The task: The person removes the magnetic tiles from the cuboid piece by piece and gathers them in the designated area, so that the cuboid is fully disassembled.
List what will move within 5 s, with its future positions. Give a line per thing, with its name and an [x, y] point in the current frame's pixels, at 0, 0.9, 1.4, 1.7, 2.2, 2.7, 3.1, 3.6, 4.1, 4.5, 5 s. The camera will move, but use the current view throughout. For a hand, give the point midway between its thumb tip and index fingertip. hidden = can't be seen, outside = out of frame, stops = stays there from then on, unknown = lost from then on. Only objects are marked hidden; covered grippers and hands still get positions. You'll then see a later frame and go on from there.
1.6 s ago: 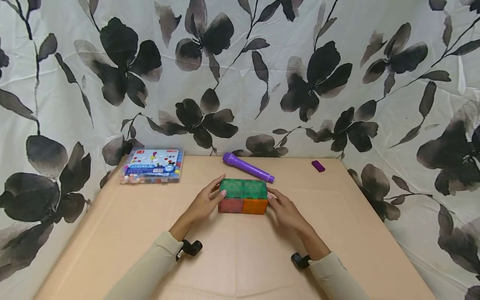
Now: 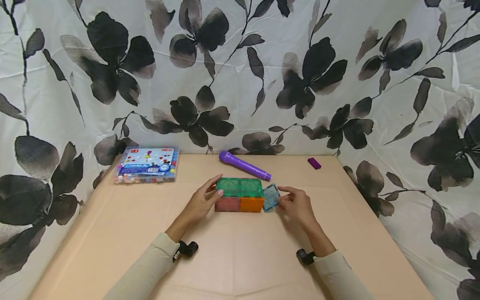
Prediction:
blue square magnetic tile: [271, 197] [286, 182] stops
green square magnetic tile: [251, 187] [251, 187] [251, 187] [251, 187] [251, 187] [251, 187] [264, 179] [300, 178] [315, 180] stops
right hand: [278, 194] [296, 182] [279, 185] [259, 186] [254, 185] [257, 185] [269, 181] [303, 179] [320, 180] [320, 182] [301, 180]

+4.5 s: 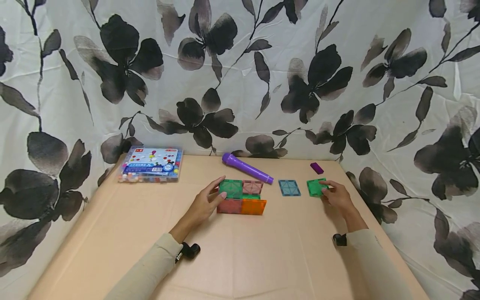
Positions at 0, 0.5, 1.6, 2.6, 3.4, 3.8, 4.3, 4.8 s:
orange square magnetic tile: [253, 207] [253, 207] [253, 207] [302, 191] [336, 185] [340, 186] stops
right hand: [323, 187] [303, 184] [256, 207] [309, 189] [343, 187] [349, 186] [342, 183] [292, 184]

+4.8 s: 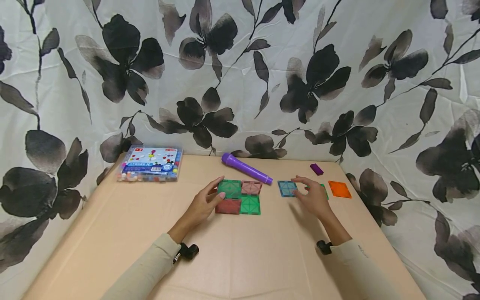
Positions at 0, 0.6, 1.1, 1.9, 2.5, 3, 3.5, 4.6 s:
pink square magnetic tile: [251, 188] [251, 188] [251, 188] [262, 191] [275, 202] [277, 206] [277, 208] hidden
right hand: [292, 185] [253, 192] [250, 191] [266, 189] [281, 202] [285, 207] [282, 210] [246, 202]

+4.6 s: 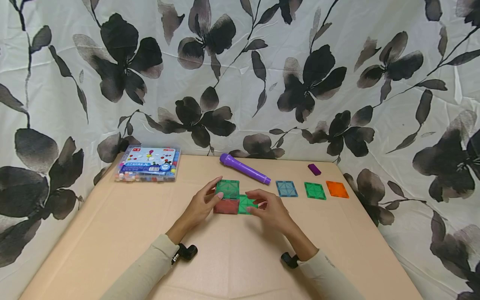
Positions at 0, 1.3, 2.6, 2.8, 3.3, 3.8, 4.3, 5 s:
green square magnetic tile: [227, 189] [228, 189] [235, 178] [252, 178] [295, 194] [316, 209] stops
right hand: [245, 202] [237, 198] [243, 184] [259, 185] [303, 200] [324, 213] [327, 217] [281, 207]

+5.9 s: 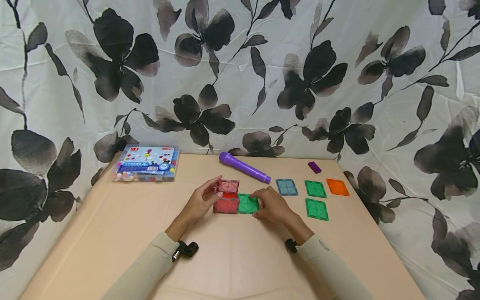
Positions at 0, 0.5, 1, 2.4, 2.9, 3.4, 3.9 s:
green square magnetic tile: [249, 204] [254, 202] [295, 201] [346, 214] stops
right hand: [250, 207] [258, 206] [299, 205] [350, 214] [304, 200] [247, 208] [229, 212]

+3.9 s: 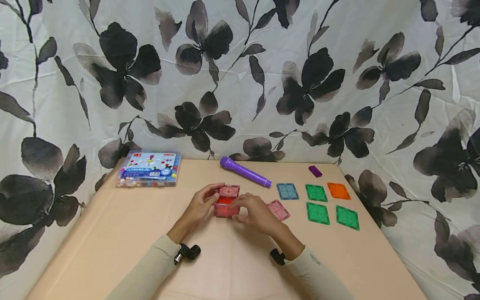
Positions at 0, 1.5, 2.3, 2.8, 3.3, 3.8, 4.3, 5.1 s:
pink square magnetic tile: [227, 211] [284, 233] [287, 242] stops
pink square magnetic tile: [229, 191] [229, 191] [229, 191] [229, 191] [228, 191] [228, 191] [239, 185] [273, 196]
right hand: [229, 215] [294, 236] [288, 238] [251, 212] [230, 196] [230, 192] [242, 189] [279, 203]

